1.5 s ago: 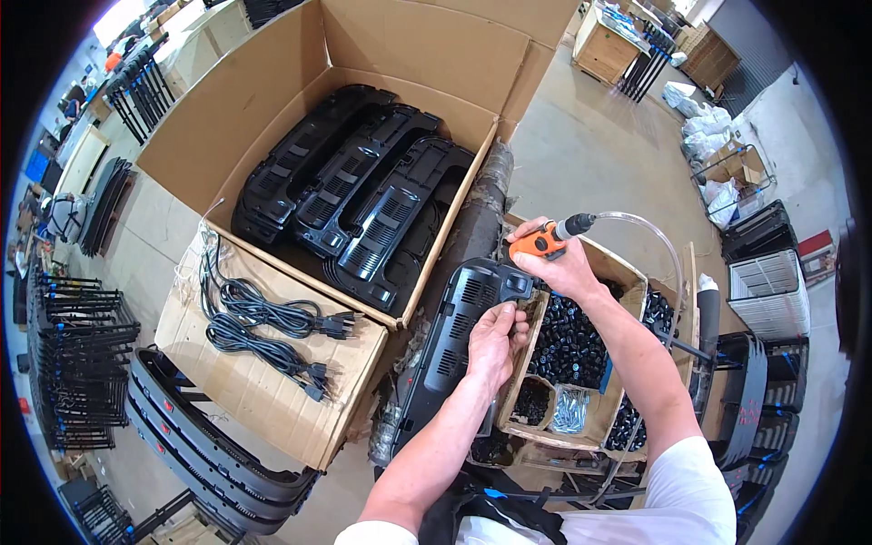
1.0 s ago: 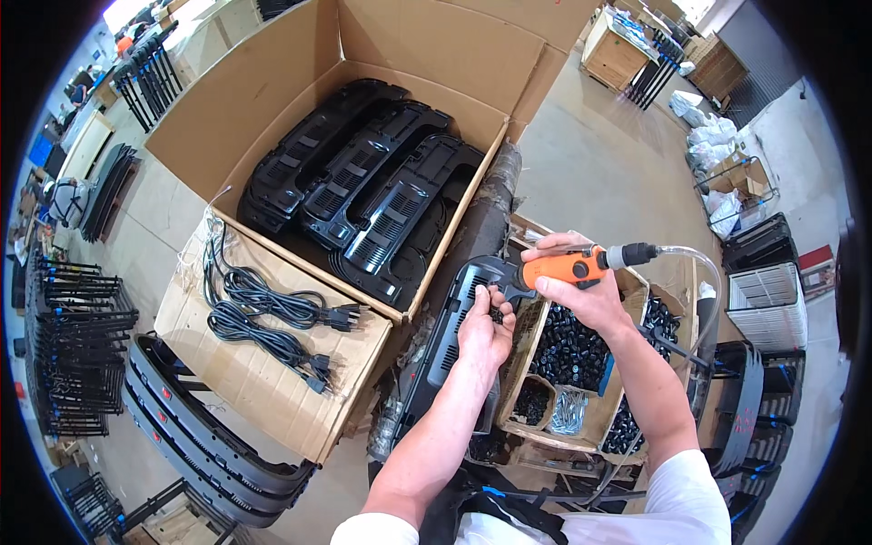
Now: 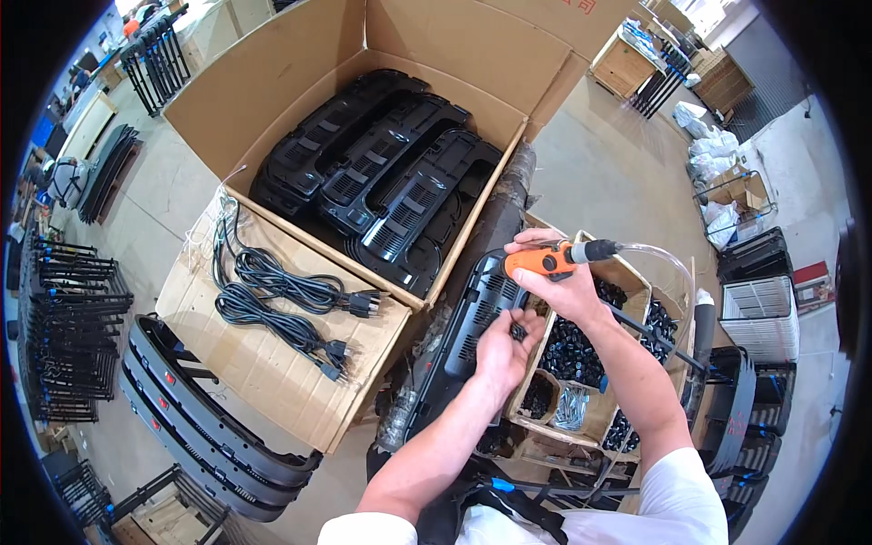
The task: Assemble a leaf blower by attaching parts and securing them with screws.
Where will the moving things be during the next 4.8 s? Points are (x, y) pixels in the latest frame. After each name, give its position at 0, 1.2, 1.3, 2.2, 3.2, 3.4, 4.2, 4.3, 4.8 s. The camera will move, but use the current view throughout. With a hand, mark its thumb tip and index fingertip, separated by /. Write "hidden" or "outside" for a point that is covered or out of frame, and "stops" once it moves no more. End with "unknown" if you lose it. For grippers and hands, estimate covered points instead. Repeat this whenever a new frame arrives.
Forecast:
orange pneumatic screwdriver: (545, 259) (631, 432) (640, 464) (657, 466) (600, 363) stops
handful of small black screws: (518, 331) (484, 424) (493, 437) hidden hidden hidden hidden hidden hidden
left hand: (502, 310)/(520, 314) (489, 405)/(502, 409) (500, 420)/(511, 423) (546, 361)/(551, 350) (544, 388)/(546, 378) (515, 418)/(520, 411) (508, 438)/(512, 435) (508, 436)/(511, 433) (518, 435)/(519, 427)
right hand: (518, 276)/(521, 240) (606, 428)/(629, 399) (619, 458)/(641, 434) (644, 467)/(653, 449) (582, 360)/(586, 353) (571, 378)/(571, 375) (565, 390)/(564, 390) (567, 388)/(563, 390) (542, 415)/(535, 415)

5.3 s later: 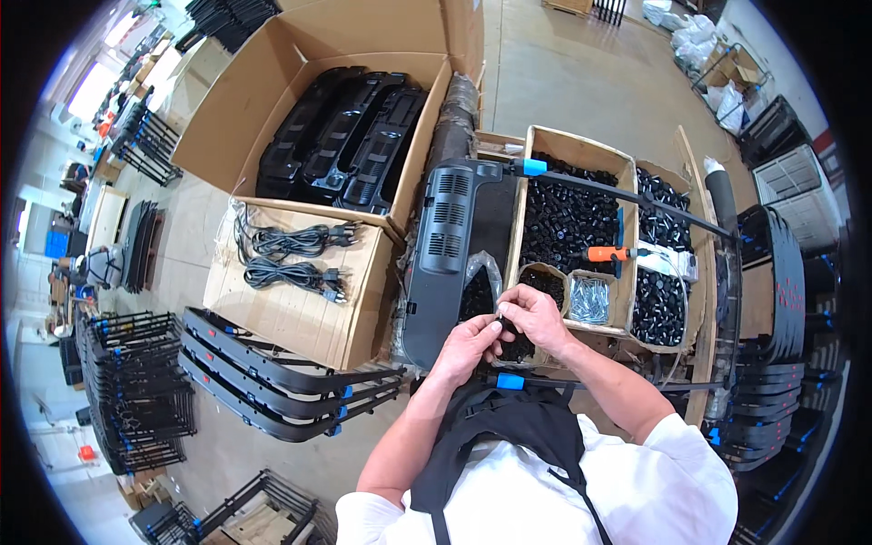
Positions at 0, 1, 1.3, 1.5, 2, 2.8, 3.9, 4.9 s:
left hand: (498, 324)/(507, 323) (435, 358)/(448, 357) (430, 345)/(445, 357) (430, 340)/(440, 337) (449, 319)/(460, 314) (453, 309)/(464, 311) (454, 326)/(472, 325) (519, 308)/(528, 313)
right hand: (504, 307)/(502, 306) (420, 313)/(418, 300) (421, 314)/(420, 295) (447, 305)/(439, 294) (459, 294)/(455, 285) (465, 310)/(458, 292) (436, 210)/(421, 196) (539, 311)/(526, 294)

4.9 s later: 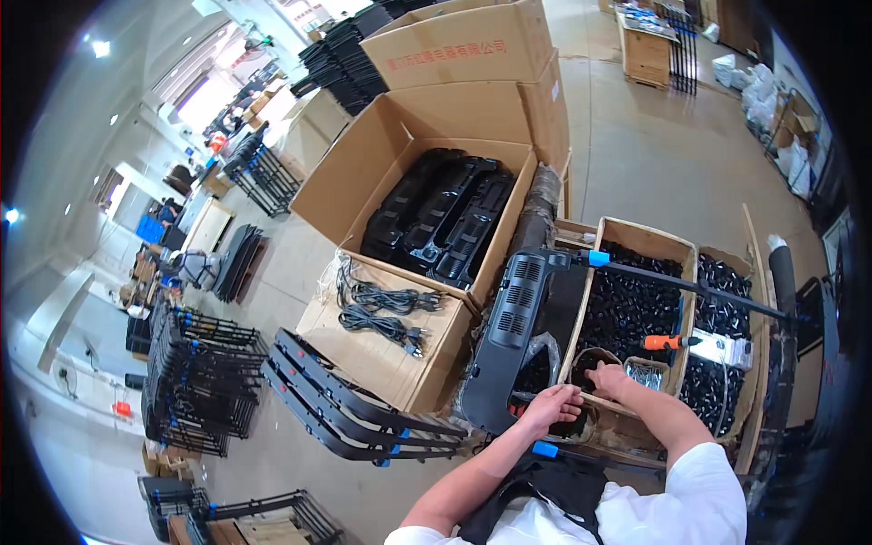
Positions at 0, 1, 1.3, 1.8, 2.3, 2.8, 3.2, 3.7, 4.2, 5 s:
orange pneumatic screwdriver: (664, 342) (664, 342) (664, 342) (664, 342) (648, 332) (650, 316) (657, 331) (572, 334) (556, 323) (530, 268)
left hand: (571, 387)/(579, 393) (586, 350)/(594, 356) (600, 352)/(609, 359) (592, 358)/(601, 363) (580, 382)/(588, 387) (562, 374)/(570, 375) (562, 346)/(571, 352) (529, 325)/(541, 327) (526, 321)/(535, 322) (536, 334)/(548, 333)
right hand: (595, 394)/(587, 377) (602, 377)/(601, 374) (607, 369)/(605, 362) (637, 376)/(641, 371) (639, 332)/(652, 325) (635, 320)/(649, 308) (637, 327)/(649, 306) (561, 339)/(575, 310) (549, 329)/(565, 302) (525, 274)/(537, 252)

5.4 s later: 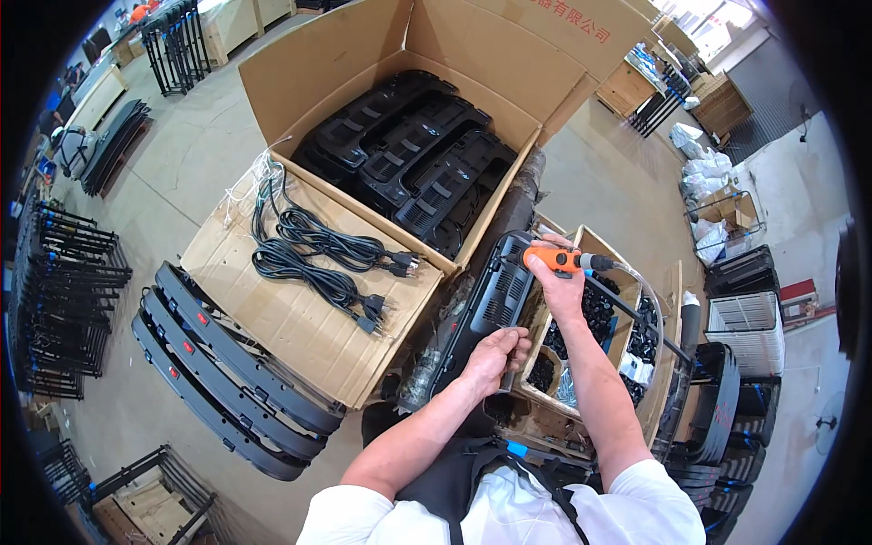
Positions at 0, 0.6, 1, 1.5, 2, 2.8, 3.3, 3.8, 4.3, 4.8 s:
orange pneumatic screwdriver: (555, 259) (542, 235) (567, 269) (574, 297) (574, 298) (551, 274) (537, 256) (559, 353) (564, 365) (525, 365)
handful of small black screws: hidden hidden (495, 318) (496, 314) (499, 312) hidden hidden (478, 367) (483, 372) (476, 380)
left hand: (515, 333)/(525, 333) (508, 319)/(517, 321) (486, 293)/(497, 295) (488, 287)/(499, 290) (489, 288)/(500, 288) (520, 337)/(533, 339) (507, 351)/(512, 349) (467, 341)/(486, 341) (472, 346)/(490, 347) (483, 382)/(498, 383)
right hand: (532, 259)/(546, 238) (518, 246)/(526, 229) (542, 273)/(552, 247) (550, 300)/(561, 271) (549, 301)/(561, 272) (530, 273)/(544, 251) (513, 265)/(520, 247) (537, 354)/(545, 321) (539, 367)/(549, 334) (503, 366)/(511, 334)

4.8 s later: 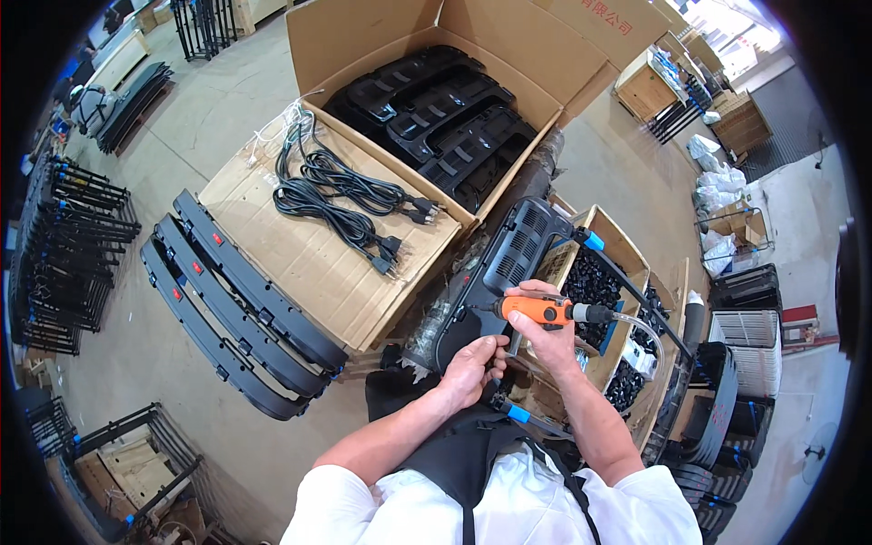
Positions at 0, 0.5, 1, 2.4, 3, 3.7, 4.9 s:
orange pneumatic screwdriver: (538, 311) (514, 313) (539, 328) (493, 349) (619, 423) (559, 463) (573, 422)
handful of small black screws: (483, 338) (475, 346) (467, 354) hidden (521, 343) hidden hidden
left hand: (490, 340)/(505, 343) (478, 343)/(491, 343) (459, 326)/(474, 330) (463, 336)/(475, 332) (521, 318)/(537, 327) (532, 407)/(521, 398) (556, 428)/(548, 417)
right hand: (514, 316)/(524, 286) (491, 320)/(494, 299) (514, 333)/(524, 300) (473, 352)/(474, 330) (596, 431)/(612, 410) (550, 455)/(552, 451) (629, 268)/(631, 266)

